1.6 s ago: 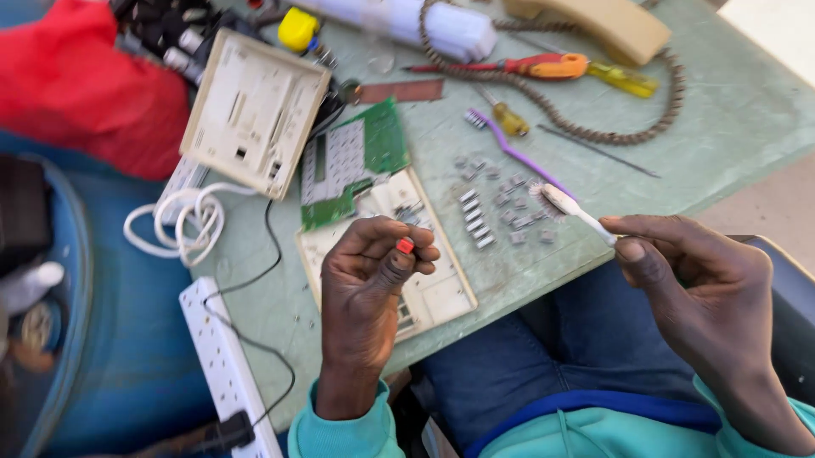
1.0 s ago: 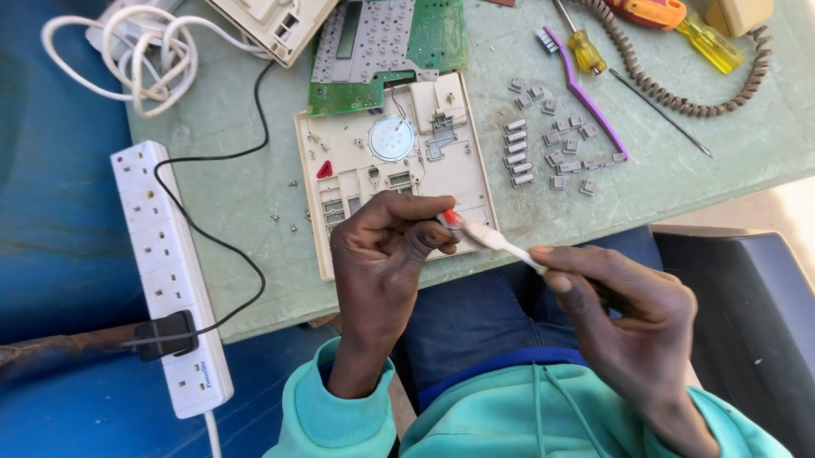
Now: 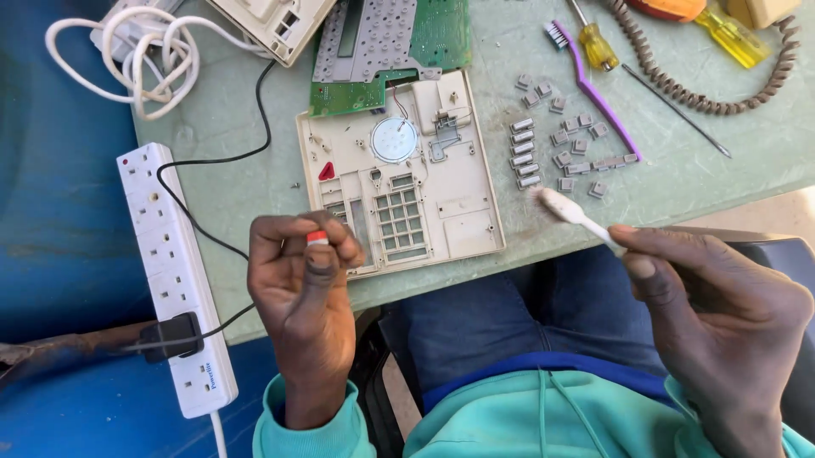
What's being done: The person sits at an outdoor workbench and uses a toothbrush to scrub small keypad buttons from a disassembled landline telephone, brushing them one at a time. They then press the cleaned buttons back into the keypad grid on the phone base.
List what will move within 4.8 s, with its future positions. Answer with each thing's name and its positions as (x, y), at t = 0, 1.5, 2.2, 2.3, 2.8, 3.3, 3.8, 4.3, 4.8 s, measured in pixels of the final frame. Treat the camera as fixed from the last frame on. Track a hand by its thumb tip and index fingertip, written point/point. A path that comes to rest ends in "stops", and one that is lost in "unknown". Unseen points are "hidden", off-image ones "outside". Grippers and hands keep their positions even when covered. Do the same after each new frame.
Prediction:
white and green toothbrush: (616, 246) (620, 268) (663, 259) (655, 252) (652, 242) (551, 276) (501, 307) (539, 302) (475, 306)
small red button: (317, 238) (364, 297) (486, 328) (493, 326) (483, 319) (424, 293) (411, 291) (392, 291) (404, 294)
left hand: (326, 247)/(310, 235) (364, 305)/(362, 287) (487, 322)/(493, 324) (494, 323)/(501, 322) (481, 311)/(490, 313) (415, 290)/(424, 287) (407, 283)/(411, 284) (384, 297)/(384, 287) (423, 299)/(416, 300)
right hand: (633, 251)/(630, 229) (629, 271)/(621, 250) (665, 262)/(668, 246) (654, 258)/(660, 240) (650, 242)/(655, 234) (554, 283)/(552, 259) (511, 316)/(500, 306) (548, 303)/(545, 289) (487, 316)/(477, 296)

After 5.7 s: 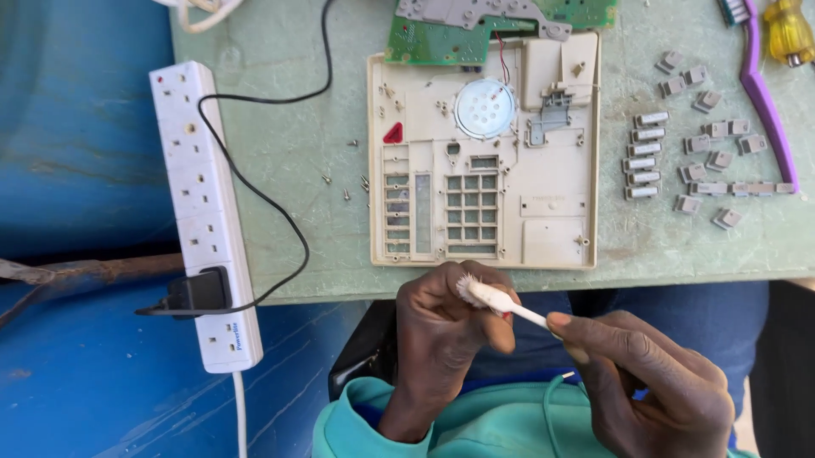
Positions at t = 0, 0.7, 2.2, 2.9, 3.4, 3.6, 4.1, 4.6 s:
white and green toothbrush: (553, 326) (609, 346) (550, 332) (594, 338) (659, 320) (625, 332) (584, 343) (617, 353)
small red button: (506, 314) (453, 301) hidden (456, 287) (451, 286) (459, 282) hidden hidden
left hand: (509, 318)/(500, 313) (451, 331)/(436, 296) (487, 318)/(494, 306) (454, 289)/(441, 285) (435, 285)/(457, 268) (451, 291)/(465, 270) (503, 301)/(485, 273) (511, 317)/(486, 296)
right hand: (568, 332)/(556, 323) (646, 347)/(607, 334) (572, 343)/(551, 330) (614, 339)/(589, 334) (674, 333)/(657, 303) (635, 344)/(624, 328) (605, 355)/(573, 340) (649, 375)/(604, 351)

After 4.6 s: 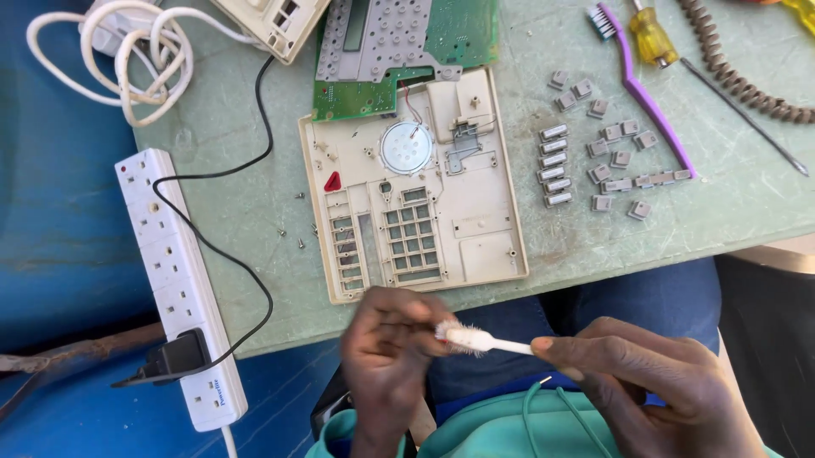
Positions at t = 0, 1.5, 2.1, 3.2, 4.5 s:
white and green toothbrush: (537, 350) outside (743, 32) outside outside
left hand: (442, 331)/(422, 315) (587, 91)/(600, 80) (439, 365)/(448, 343) outside outside/(400, 424)
right hand: (572, 366)/(535, 349) outside (744, 51)/(733, 4) outside (734, 237)/(738, 218)

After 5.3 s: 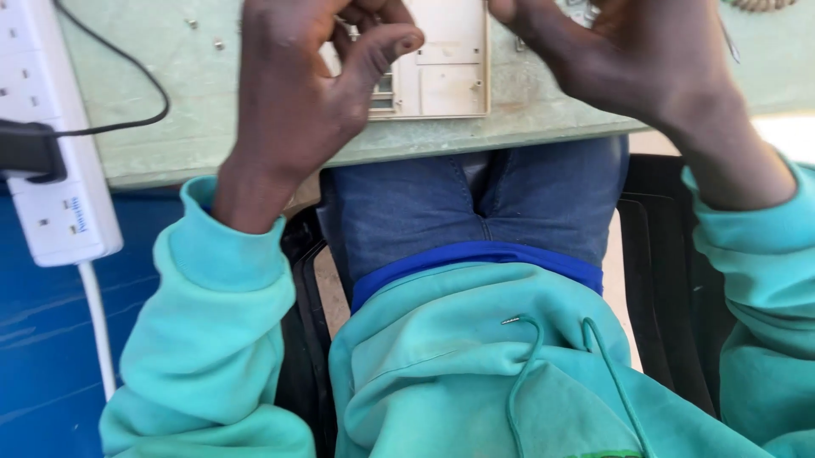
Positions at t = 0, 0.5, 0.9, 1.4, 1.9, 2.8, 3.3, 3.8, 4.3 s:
beige phone casing with keypad grid: (427, 38) (427, 38) (427, 38) (427, 38) (427, 38) (427, 38) outside outside outside
long grey key bar: (509, 31) (430, 25) (381, 76) (374, 101) (368, 108) (381, 104) (365, 95) (399, 106) (412, 93)
left hand: (416, 17)/(405, 20) (412, 33)/outside (350, 84)/(350, 76) (310, 79)/(336, 66) (346, 96)/(341, 66) (361, 95)/(343, 80) (286, 46)/(236, 16) (279, 60)/(266, 34) (300, 66)/(286, 46)

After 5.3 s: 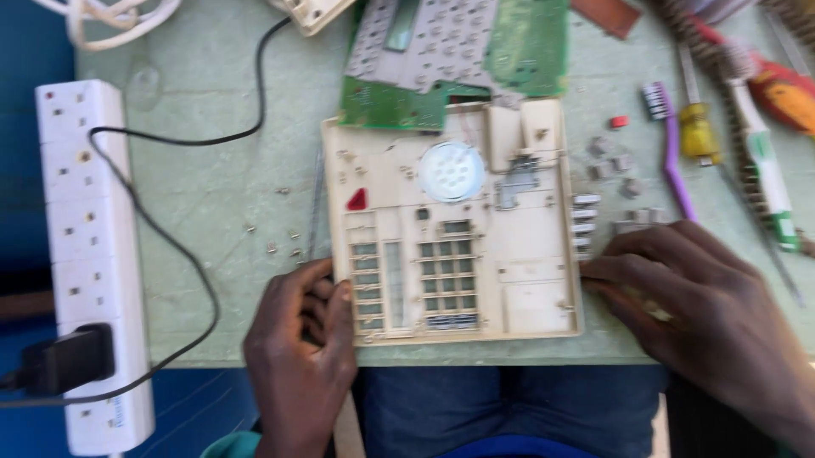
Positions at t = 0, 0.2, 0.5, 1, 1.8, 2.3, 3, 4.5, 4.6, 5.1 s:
grey oblong labelled button: hidden hidden hidden (610, 225) (376, 330) (355, 326) (367, 323) stops
left hand: (340, 288)/(333, 265) (335, 296)/(331, 264) (327, 297)/(321, 265) (400, 279)/(398, 249) (369, 332)/(374, 305) (331, 333)/(347, 297) (351, 344)/(356, 324) (359, 325)/(362, 313) (362, 323)/(362, 313) (331, 309)/(338, 292)
right hand: (596, 286)/(582, 272) (611, 288)/(602, 261) (685, 241)/(685, 235) (620, 246)/(625, 222) (393, 352)/(382, 342) (371, 341)/(355, 331) (414, 342)/(374, 322) (379, 331)/(367, 311) (401, 324)/(383, 300) (659, 226)/(667, 200)

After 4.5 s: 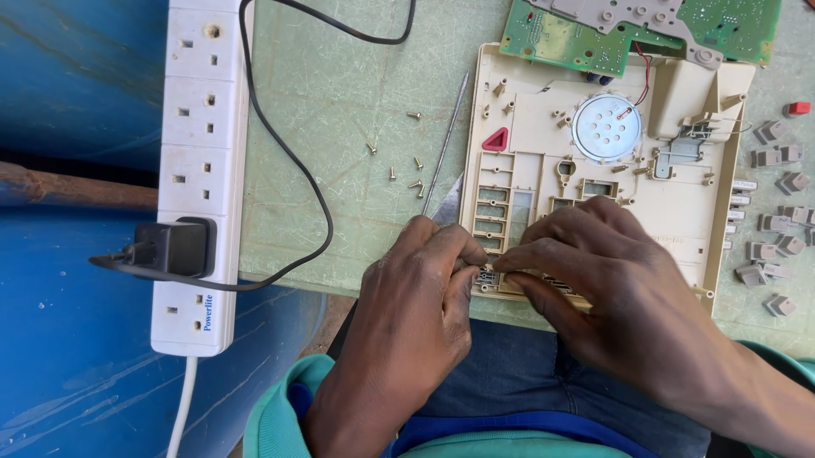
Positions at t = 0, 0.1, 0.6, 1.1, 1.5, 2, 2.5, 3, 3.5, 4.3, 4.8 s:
beige phone casing with keypad grid: (601, 181) (601, 181) (575, 185) (596, 184) stops
grey oblong labelled button: (727, 244) (727, 244) (727, 244) (732, 247) (796, 250) (697, 331) (556, 271) (491, 261) stops
left hand: (470, 279)/(478, 268) (471, 278)/(477, 268) (454, 257)/(462, 240) (554, 252)/(543, 237) (586, 270)/(580, 257) (652, 341)/(649, 292) (548, 279)/(549, 256) (450, 270)/(483, 239) (455, 269)/(479, 247) (476, 255)/(473, 251) (474, 253)/(486, 245)
right hand: (512, 287)/(499, 264) (539, 284)/(523, 256) outside (726, 270)/(736, 243) (791, 266)/(804, 248) (713, 351)/(728, 326) (584, 304)/(583, 257) (509, 276)/(506, 252) (501, 274)/(497, 248) (498, 268)/(494, 256) (795, 181)/outside

